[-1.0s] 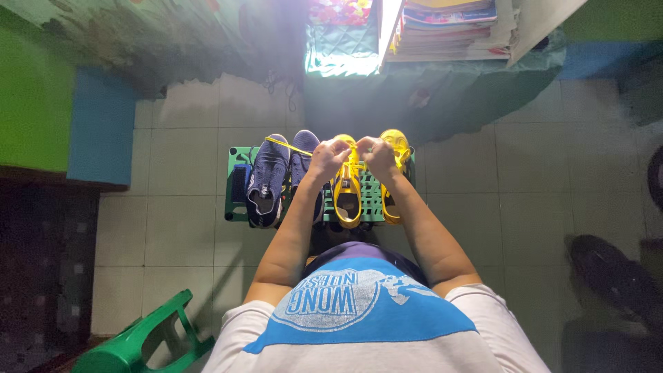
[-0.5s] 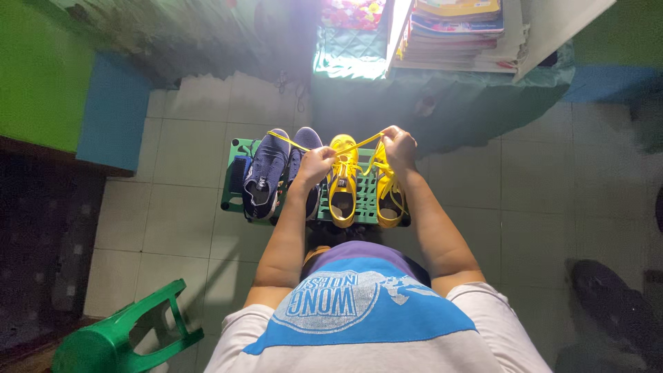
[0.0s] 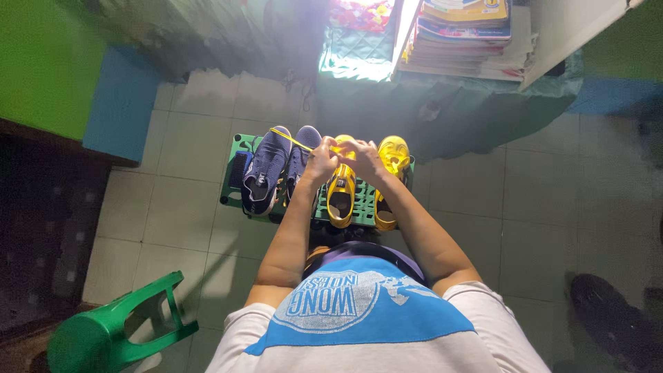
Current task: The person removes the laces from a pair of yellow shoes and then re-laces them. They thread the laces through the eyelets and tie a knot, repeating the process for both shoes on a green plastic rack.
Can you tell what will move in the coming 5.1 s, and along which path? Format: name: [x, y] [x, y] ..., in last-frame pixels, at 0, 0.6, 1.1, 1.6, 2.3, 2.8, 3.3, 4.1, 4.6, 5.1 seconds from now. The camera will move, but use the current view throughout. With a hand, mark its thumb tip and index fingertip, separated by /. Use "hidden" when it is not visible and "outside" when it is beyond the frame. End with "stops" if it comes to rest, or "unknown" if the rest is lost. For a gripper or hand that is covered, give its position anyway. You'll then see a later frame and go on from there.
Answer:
left hand: [337, 154]/[334, 143] [339, 171]/[332, 164] [333, 169]/[331, 170] [333, 169]/[331, 170] [331, 172]/[332, 169] [331, 172]/[332, 168] [333, 168]/[331, 167] [335, 168]/[329, 158] [343, 166]/[341, 167] [337, 160]/[341, 160]
right hand: [340, 159]/[341, 145] [347, 161]/[347, 159] [344, 167]/[346, 166] [341, 166]/[343, 167] [340, 169]/[342, 170] [338, 167]/[341, 169] [340, 166]/[341, 164] [331, 159]/[335, 160] [315, 145]/[315, 145] [328, 138]/[326, 138]

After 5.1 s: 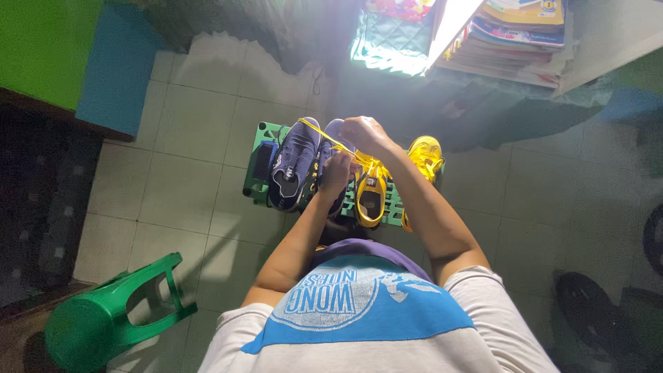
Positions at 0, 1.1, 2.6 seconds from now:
right hand: [347, 134]/[344, 134] [354, 144]/[356, 146] [371, 160]/[368, 159]

